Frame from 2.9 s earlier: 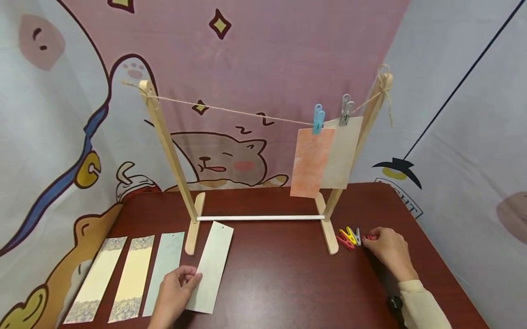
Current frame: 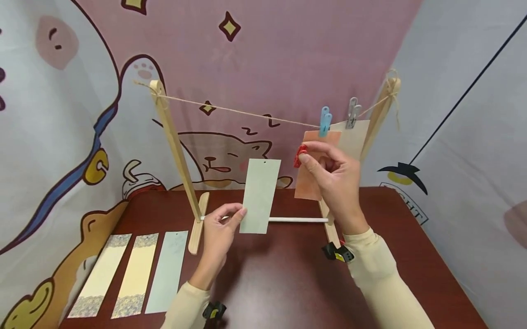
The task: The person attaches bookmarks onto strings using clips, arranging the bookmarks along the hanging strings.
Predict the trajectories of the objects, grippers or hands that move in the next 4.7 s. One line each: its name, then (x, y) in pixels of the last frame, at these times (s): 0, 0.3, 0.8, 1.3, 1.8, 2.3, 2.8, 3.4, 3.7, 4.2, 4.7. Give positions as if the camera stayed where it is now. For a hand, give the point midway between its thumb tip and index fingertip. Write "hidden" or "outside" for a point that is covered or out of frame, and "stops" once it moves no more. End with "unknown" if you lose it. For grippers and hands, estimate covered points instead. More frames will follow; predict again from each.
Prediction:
pale green bookmark: (259, 196) (263, 189) (270, 179) (273, 171) (278, 168) (284, 168) stops
red clothespin: (301, 155) (295, 148) (297, 132) (298, 118) (295, 112) (292, 121) (291, 126) stops
left hand: (250, 210) (253, 202) (260, 193) (264, 186) (269, 183) (275, 182) (277, 182) (275, 186) (266, 191) (249, 210) (227, 230)
right hand: (308, 151) (304, 143) (305, 126) (306, 111) (301, 105) (296, 113) (295, 119) (299, 114) (305, 117) (316, 128) (332, 147)

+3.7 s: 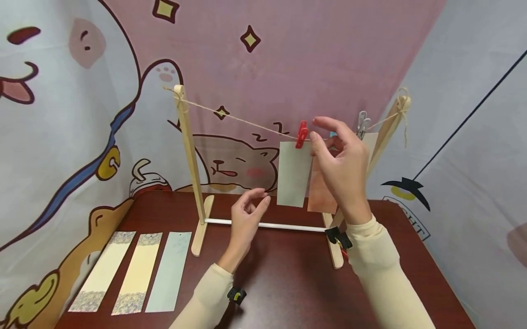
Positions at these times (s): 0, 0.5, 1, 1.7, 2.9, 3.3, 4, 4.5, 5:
red clothespin: (345, 256) (345, 256) (345, 256) (345, 256) (345, 256) (345, 256) (345, 256) (357, 253) (354, 244)
left hand: (274, 196) (256, 214) (234, 232) (210, 250) (182, 270) (176, 281) (171, 289) (168, 293) (164, 286)
right hand: (319, 127) (329, 138) (342, 156) (355, 176) (359, 213) (361, 224) (354, 250) (355, 259) (353, 253)

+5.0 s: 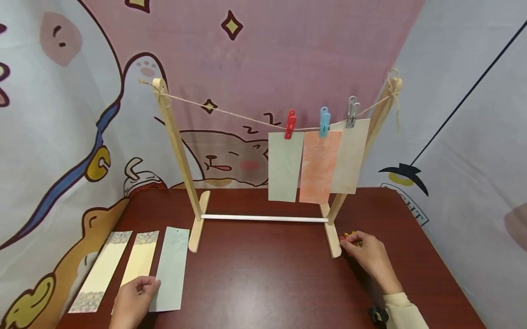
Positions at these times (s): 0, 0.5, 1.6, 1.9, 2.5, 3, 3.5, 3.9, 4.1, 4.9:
blue-green bookmark: (171, 269) (175, 259) (201, 244) (206, 239) (218, 226) (223, 213) (231, 199) (235, 189) (235, 185) (242, 173)
red clothespin: (347, 237) (344, 229) (323, 212) (313, 203) (292, 179) (281, 167) (276, 154) (270, 143) (268, 137) (260, 116)
left hand: (162, 284) (167, 278) (191, 260) (197, 254) (209, 243) (213, 231) (221, 216) (227, 207) (226, 203) (236, 191)
right hand: (351, 243) (349, 230) (331, 207) (320, 198) (301, 174) (289, 163) (284, 149) (279, 138) (277, 132) (269, 107)

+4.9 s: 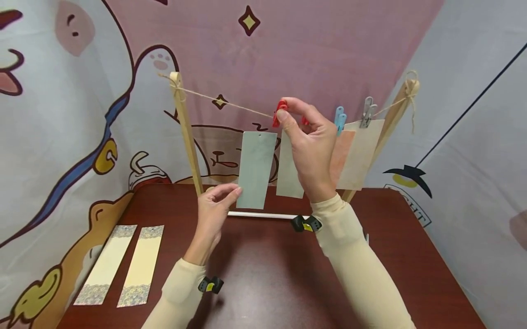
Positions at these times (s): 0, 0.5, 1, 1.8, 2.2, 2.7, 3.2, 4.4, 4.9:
blue-green bookmark: (255, 170) (260, 166) (263, 167) (267, 166) (266, 167) (264, 160) stops
red clothespin: (280, 113) (278, 108) (275, 117) (270, 123) stops
left hand: (246, 188) (251, 184) (254, 185) (259, 183) (258, 185) (251, 189) (243, 197) (220, 229) (203, 239)
right hand: (287, 105) (283, 100) (277, 108) (272, 114) (275, 115) (288, 133) (309, 153) (346, 188) (359, 202)

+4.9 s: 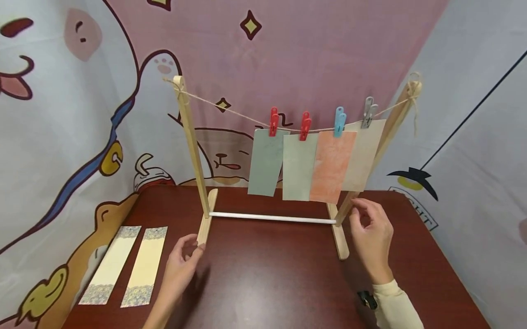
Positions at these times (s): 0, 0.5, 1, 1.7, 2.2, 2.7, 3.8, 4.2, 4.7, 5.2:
yellow bookmark with patterned ends: (146, 265) (146, 265) (146, 265) (146, 265) (146, 265) (149, 262) (150, 265) (155, 254) (169, 247) (179, 236)
yellow clothespin: (360, 241) (360, 241) (360, 241) (360, 241) (360, 241) (359, 241) (359, 239) (359, 237) (354, 228) (343, 218)
left hand: (206, 240) (190, 247) (174, 256) (153, 272) (150, 279) (145, 281) (139, 279) (148, 270) (161, 262) (172, 251)
right hand: (362, 204) (366, 217) (364, 227) (364, 239) (364, 243) (362, 243) (363, 244) (364, 233) (360, 223) (349, 215)

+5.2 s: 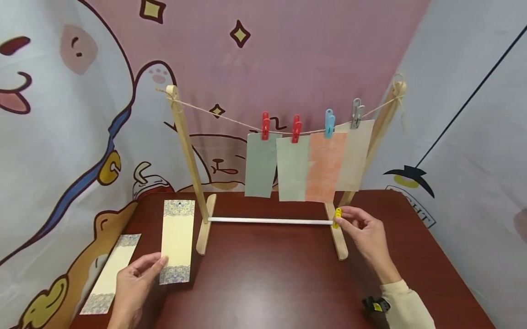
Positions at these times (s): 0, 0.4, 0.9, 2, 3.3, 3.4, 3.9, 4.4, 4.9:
yellow bookmark with patterned ends: (177, 241) (188, 228) (199, 214) (216, 184) (226, 171) (226, 170) (231, 169) (233, 168) (236, 167)
yellow clothespin: (337, 218) (318, 206) (292, 188) (257, 146) (239, 112) (236, 113) (233, 119) (231, 122) (230, 125)
left hand: (171, 257) (181, 244) (192, 229) (210, 200) (219, 184) (220, 184) (224, 183) (227, 182) (229, 181)
right hand: (345, 215) (328, 203) (302, 184) (265, 141) (245, 104) (243, 105) (237, 112) (235, 114) (234, 117)

